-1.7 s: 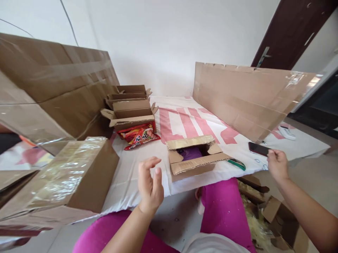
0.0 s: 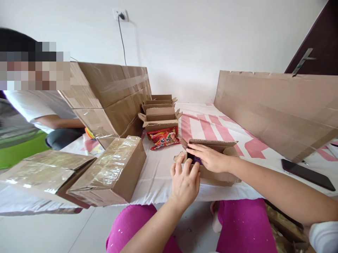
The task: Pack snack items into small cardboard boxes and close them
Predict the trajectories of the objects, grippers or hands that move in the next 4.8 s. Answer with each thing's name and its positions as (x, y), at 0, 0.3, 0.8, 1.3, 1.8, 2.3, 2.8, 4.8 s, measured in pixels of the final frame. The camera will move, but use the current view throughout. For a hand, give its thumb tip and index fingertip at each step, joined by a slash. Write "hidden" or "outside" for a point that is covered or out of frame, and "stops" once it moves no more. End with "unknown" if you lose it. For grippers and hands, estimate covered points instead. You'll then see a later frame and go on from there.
small open cardboard box: (210, 164) (212, 165) (214, 166) (218, 167) (222, 172) (219, 167) (212, 161) (171, 145)
purple soft packet: (196, 160) (196, 160) (196, 160) (196, 160) (196, 160) (211, 167) (212, 163) (234, 130)
left hand: (197, 172)/(199, 164) (197, 172)/(195, 163) (197, 174)/(193, 165) (198, 178)/(193, 175) (200, 185)/(195, 181) (201, 178)/(198, 170) (191, 170)/(188, 168) (216, 136)/(213, 133)
right hand: (200, 159)/(186, 151) (202, 158)/(188, 151) (220, 146)/(218, 146) (220, 162)/(228, 164) (256, 170)/(245, 157) (218, 167)/(226, 167) (226, 149)/(226, 146) (233, 137)/(229, 132)

